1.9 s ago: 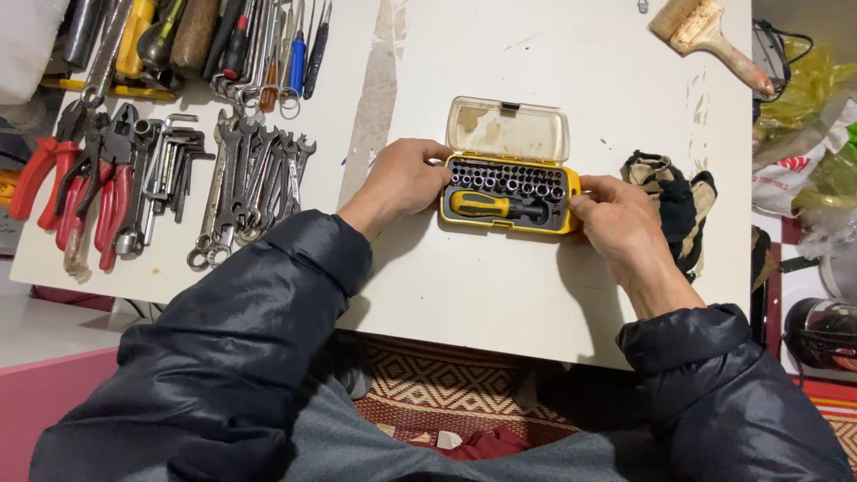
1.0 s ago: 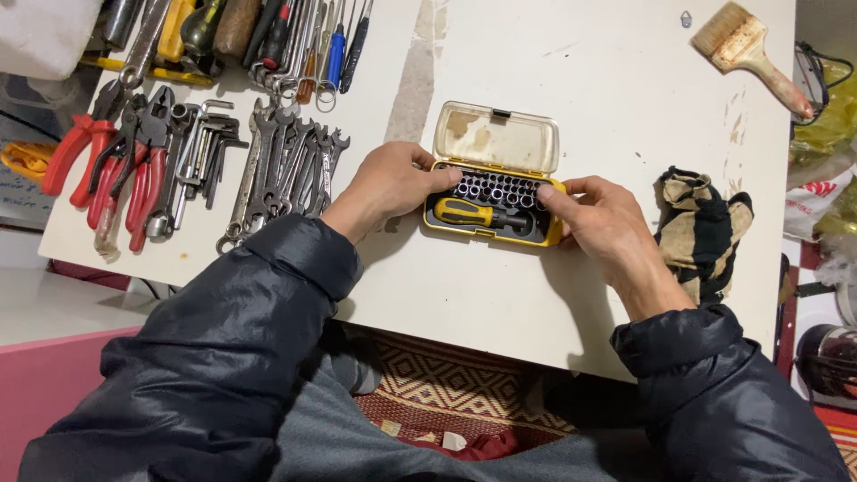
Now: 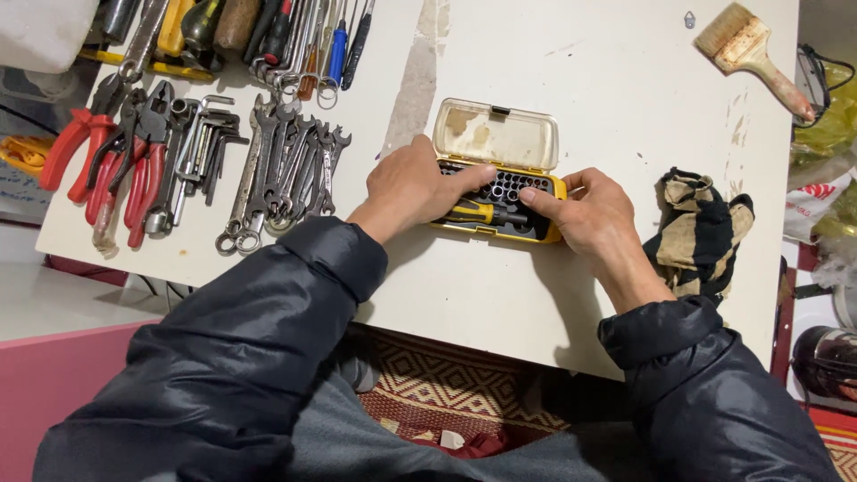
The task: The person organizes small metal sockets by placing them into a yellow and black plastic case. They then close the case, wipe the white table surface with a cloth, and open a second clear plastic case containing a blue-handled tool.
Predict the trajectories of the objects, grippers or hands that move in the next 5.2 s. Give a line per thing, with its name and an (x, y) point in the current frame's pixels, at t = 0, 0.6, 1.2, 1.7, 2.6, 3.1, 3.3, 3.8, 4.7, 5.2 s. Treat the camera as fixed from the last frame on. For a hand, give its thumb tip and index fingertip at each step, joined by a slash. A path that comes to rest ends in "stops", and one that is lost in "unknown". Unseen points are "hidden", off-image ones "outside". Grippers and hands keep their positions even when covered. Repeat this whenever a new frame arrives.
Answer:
yellow and black socket case: (497, 199) (443, 185) (442, 181) (433, 181) (403, 184) (426, 176) (431, 177) (430, 174) (468, 181) (507, 156)
left hand: (498, 172)/(426, 164) (405, 137)/(384, 149) (394, 108)/(396, 121) (377, 92)/(387, 130) (386, 114)/(388, 130) (399, 183)/(385, 134) (399, 183)/(383, 130) (414, 194)/(403, 127) (440, 218)/(472, 138) (468, 184)/(511, 113)
right hand: (523, 191)/(558, 190) (509, 167)/(514, 172) (499, 146)/(513, 126) (514, 141)/(515, 114) (452, 165)/(446, 159) (434, 200)/(430, 197) (437, 206)/(430, 202) (438, 207)/(441, 187) (477, 236)/(485, 198) (539, 254)/(555, 213)

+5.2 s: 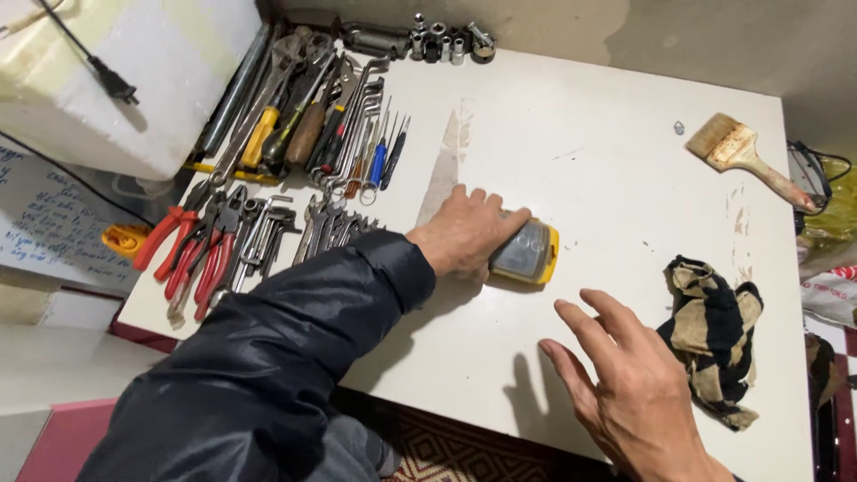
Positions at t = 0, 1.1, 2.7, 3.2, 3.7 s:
yellow and black socket case: (520, 252) (460, 82) (447, 80) (435, 77) (435, 77)
left hand: (487, 272)/(523, 213) (431, 109)/(462, 52) (412, 85)/(418, 79) (456, 139)/(465, 141) (596, 476)/(568, 449)
right hand: (548, 344)/(560, 306) (560, 364)/(577, 326) (565, 378)/(571, 338) (557, 369)/(570, 334) (660, 313)/(694, 280)

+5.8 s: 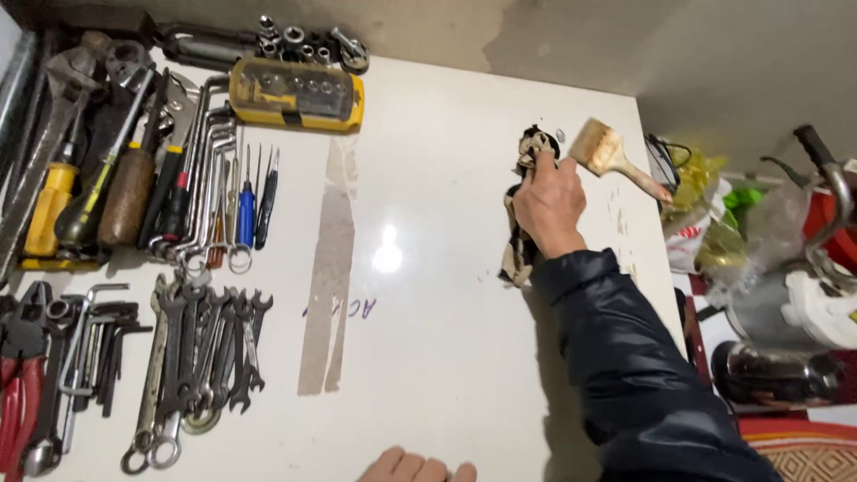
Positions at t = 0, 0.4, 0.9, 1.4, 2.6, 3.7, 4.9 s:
black and beige checked cloth: (528, 201) (467, 319) (568, 254) (548, 314) (502, 316) stops
left hand: (482, 479)/(455, 481) outside/(475, 478) outside (486, 478)/(471, 458) outside outside outside
right hand: (530, 174)/(539, 164) (457, 315)/(450, 368) (579, 236)/(584, 209) (581, 319)/(589, 286) (569, 344)/(574, 340) (578, 328)/(590, 334) (589, 330)/(592, 336)

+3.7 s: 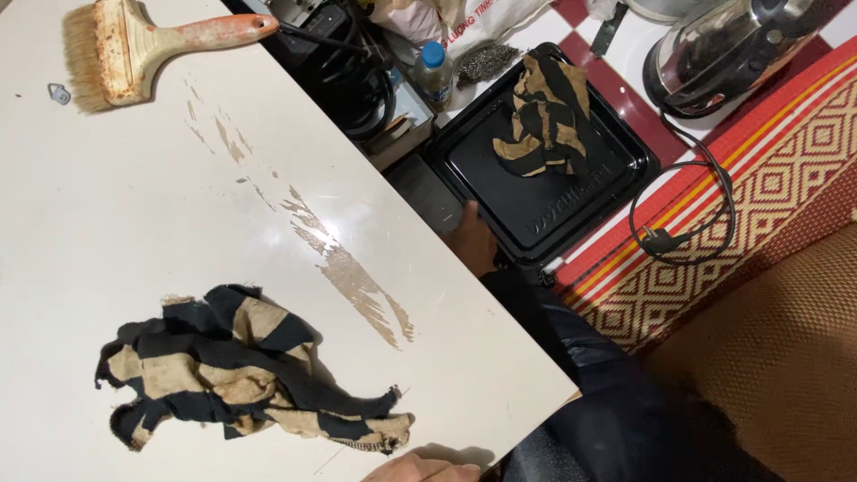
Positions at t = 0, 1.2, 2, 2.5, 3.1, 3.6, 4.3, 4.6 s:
clear-lidded plastic tool case: (426, 194) (429, 199) (470, 223) (353, 305) outside outside outside outside
left hand: (469, 472)/(485, 468) (472, 473)/(485, 474) outside/(449, 469) outside outside outside outside outside
right hand: (433, 223)/(466, 205) (448, 213)/(467, 208) (506, 238)/(507, 231) (432, 296)/(463, 312) outside/(217, 432) outside outside outside

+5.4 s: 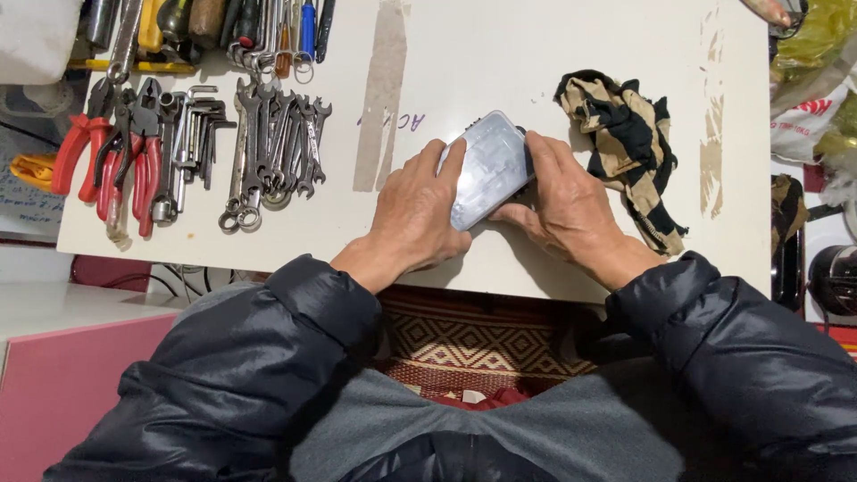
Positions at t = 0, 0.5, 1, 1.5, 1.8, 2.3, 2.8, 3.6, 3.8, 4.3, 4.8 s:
clear-lidded plastic tool case: (482, 170) (484, 171) (485, 171) (484, 171) (482, 170) (478, 168) (477, 169) (477, 170) (477, 171) (474, 170) (459, 173)
left hand: (458, 237)/(459, 142) (452, 234)/(459, 143) (464, 231)/(464, 140) (475, 225)/(467, 147) (480, 220)/(465, 145) (476, 215)/(464, 145) (474, 214)/(463, 144) (475, 215)/(466, 145) (468, 230)/(469, 139) (462, 240)/(466, 137) (439, 231)/(435, 140)
right hand: (491, 214)/(525, 132) (490, 218)/(528, 142) (499, 210)/(525, 147) (499, 209)/(523, 150) (504, 207)/(524, 149) (502, 211)/(522, 153) (500, 212)/(519, 157) (502, 210)/(521, 154) (499, 217)/(518, 153) (506, 207)/(522, 147) (476, 192)/(478, 167)

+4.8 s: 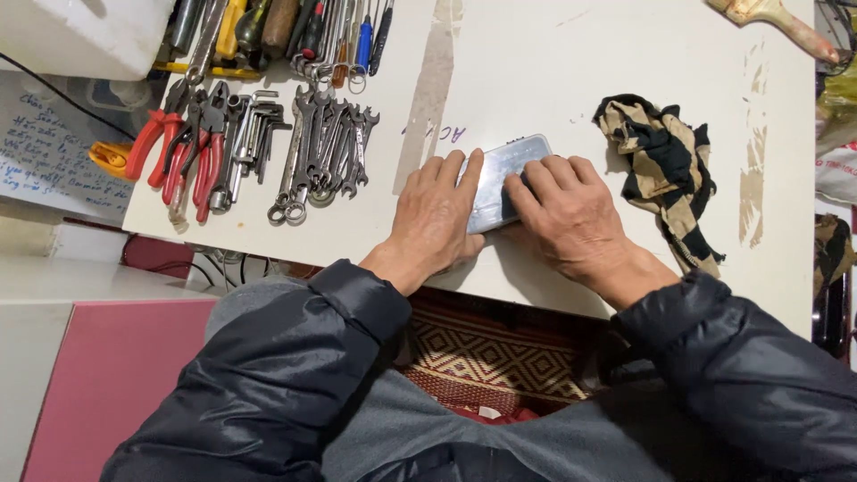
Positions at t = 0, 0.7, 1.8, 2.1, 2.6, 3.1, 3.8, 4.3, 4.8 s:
left hand: (472, 239)/(477, 152) (494, 245)/(475, 152) (464, 117)/(448, 108) (438, 124)/(401, 95) (456, 160)/(401, 92) (460, 201)/(455, 178) (488, 208)/(463, 175) (448, 148)/(387, 128) (479, 184)/(467, 178)
right hand: (512, 204)/(516, 179) (510, 198)/(511, 224) (542, 190)/(561, 186) (551, 229)/(547, 197) (555, 207)/(551, 198) (557, 215)/(553, 205) (552, 216)/(549, 204) (556, 213)/(575, 169) (577, 208)/(578, 165)

